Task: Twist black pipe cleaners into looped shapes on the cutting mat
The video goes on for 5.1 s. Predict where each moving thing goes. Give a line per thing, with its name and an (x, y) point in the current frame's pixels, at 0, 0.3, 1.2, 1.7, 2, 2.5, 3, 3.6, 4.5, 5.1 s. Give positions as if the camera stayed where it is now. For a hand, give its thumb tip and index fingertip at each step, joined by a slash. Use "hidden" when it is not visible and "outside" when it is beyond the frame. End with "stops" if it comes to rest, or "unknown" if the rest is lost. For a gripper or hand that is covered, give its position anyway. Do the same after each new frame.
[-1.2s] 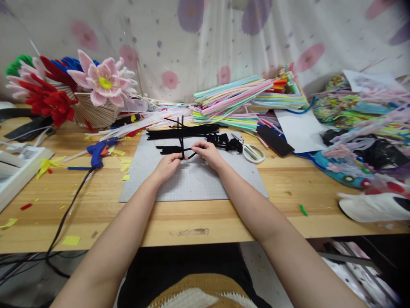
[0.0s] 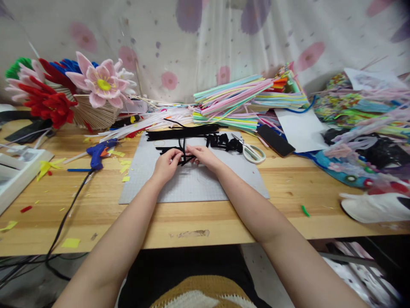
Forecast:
twisted black pipe cleaner bunch: (184, 152) (191, 151) (190, 148) (181, 147) (182, 151) (180, 149) (180, 151) (177, 151) (163, 149) (162, 139)
left hand: (181, 155)/(183, 156) (180, 154)/(184, 152) (193, 155)/(190, 155) (181, 150)/(180, 150) (182, 151)/(181, 151) (179, 151)/(179, 150) (183, 149)/(184, 149) (179, 146)/(178, 144) (150, 133)/(155, 137) (143, 119)/(151, 124)
right hand: (185, 147)/(185, 155) (191, 141)/(193, 141) (186, 142)/(186, 140) (183, 157)/(183, 155) (182, 157)/(183, 158) (186, 154)/(189, 155) (185, 160)/(190, 160) (178, 153)/(181, 154) (176, 161)/(176, 168) (169, 149)/(173, 157)

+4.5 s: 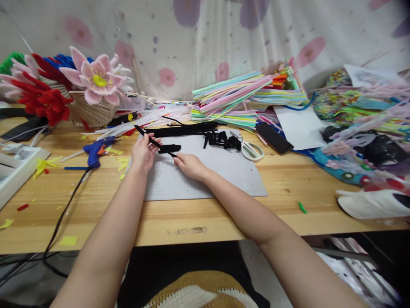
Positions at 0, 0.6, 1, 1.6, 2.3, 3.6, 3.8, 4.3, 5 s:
twisted black pipe cleaner bunch: (161, 147) (160, 137) (156, 139) (161, 139) (173, 138) (168, 137) (165, 139) (169, 142) (180, 147)
left hand: (147, 131)/(152, 134) (140, 117)/(148, 122) (145, 109)/(141, 114) unknown
right hand: (174, 159)/(174, 166) (167, 147)/(171, 155) (157, 145)/(163, 156) (163, 146)/(167, 158) (175, 143)/(176, 153) (173, 147)/(175, 157) (175, 151)/(177, 161) (179, 147)/(179, 149) (179, 150)/(183, 149)

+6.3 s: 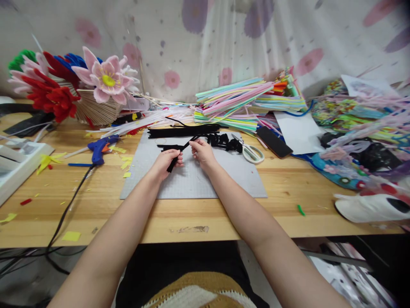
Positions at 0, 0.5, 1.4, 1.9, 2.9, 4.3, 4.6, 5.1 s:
right hand: (188, 141)/(193, 145) (182, 149)/(181, 147) (186, 150)/(182, 147) (185, 150)/(185, 148) (181, 148)/(178, 148) (183, 148)/(186, 150) (204, 130)/(200, 127) (177, 145)/(177, 146)

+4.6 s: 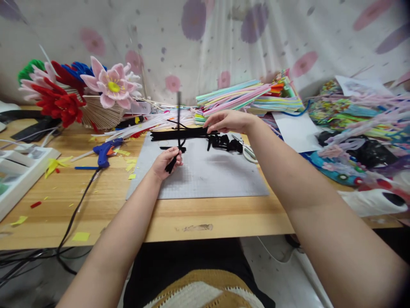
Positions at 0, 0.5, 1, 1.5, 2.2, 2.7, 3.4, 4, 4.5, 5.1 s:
twisted black pipe cleaner bunch: (179, 145) (180, 146) (181, 146) (178, 145) (176, 148) (175, 148) (188, 158) (189, 156) (184, 158) (180, 158)
left hand: (182, 150)/(180, 153) (180, 150)/(180, 153) (184, 150)/(183, 152) (180, 150)/(179, 154) (177, 147)/(175, 148) (175, 146)/(175, 150) (183, 151)/(183, 153) (186, 158)/(189, 160) (178, 147)/(176, 153) (171, 141)/(169, 149)
right hand: (206, 132)/(202, 129) (181, 147)/(181, 147) (183, 148)/(184, 148) (182, 145)/(181, 145) (177, 144)/(178, 146) (174, 151)/(174, 157) (186, 146)/(187, 152) (183, 148)/(181, 152) (178, 150)/(178, 158) (176, 154)/(180, 163)

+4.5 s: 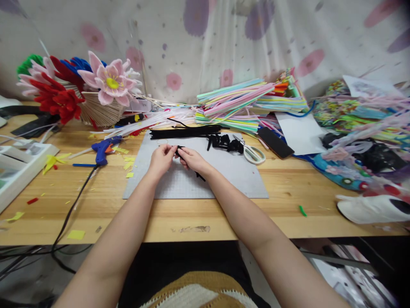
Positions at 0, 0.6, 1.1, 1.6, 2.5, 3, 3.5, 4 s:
left hand: (177, 146)/(175, 152) (170, 140)/(168, 148) (170, 142)/(172, 141) (170, 144)/(169, 145) (176, 145)/(171, 150) (176, 144)/(174, 147) (175, 143)/(174, 144) (178, 146)/(174, 147)
right hand: (177, 149)/(177, 157) (174, 153)/(179, 162) (174, 152)/(177, 162) (173, 156)/(176, 165) (175, 150)/(175, 158) (175, 159)/(173, 163) (176, 152)/(175, 155) (177, 160)/(173, 157)

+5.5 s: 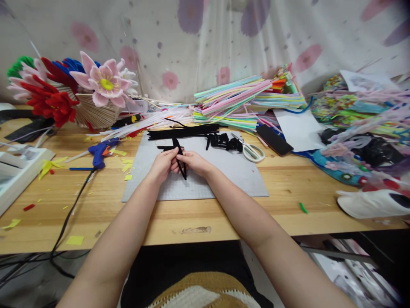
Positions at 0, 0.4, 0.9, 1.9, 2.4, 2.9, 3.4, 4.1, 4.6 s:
twisted black pipe cleaner bunch: (179, 157) (171, 155) (186, 157) (183, 155) (183, 154) stops
left hand: (183, 148)/(185, 152) (179, 145)/(179, 149) (189, 156)/(192, 157) (183, 156)/(185, 155) (184, 155)/(187, 155) (185, 157)/(188, 156) (188, 161)/(184, 158) (186, 159)/(180, 153) (176, 150)/(163, 147)
right hand: (175, 157)/(172, 164) (178, 153)/(177, 154) (183, 143)/(183, 147) (181, 151)/(179, 153) (180, 150)/(182, 152) (180, 152)/(186, 153) (183, 146)/(190, 149) (182, 146)/(190, 150) (180, 149)/(189, 152)

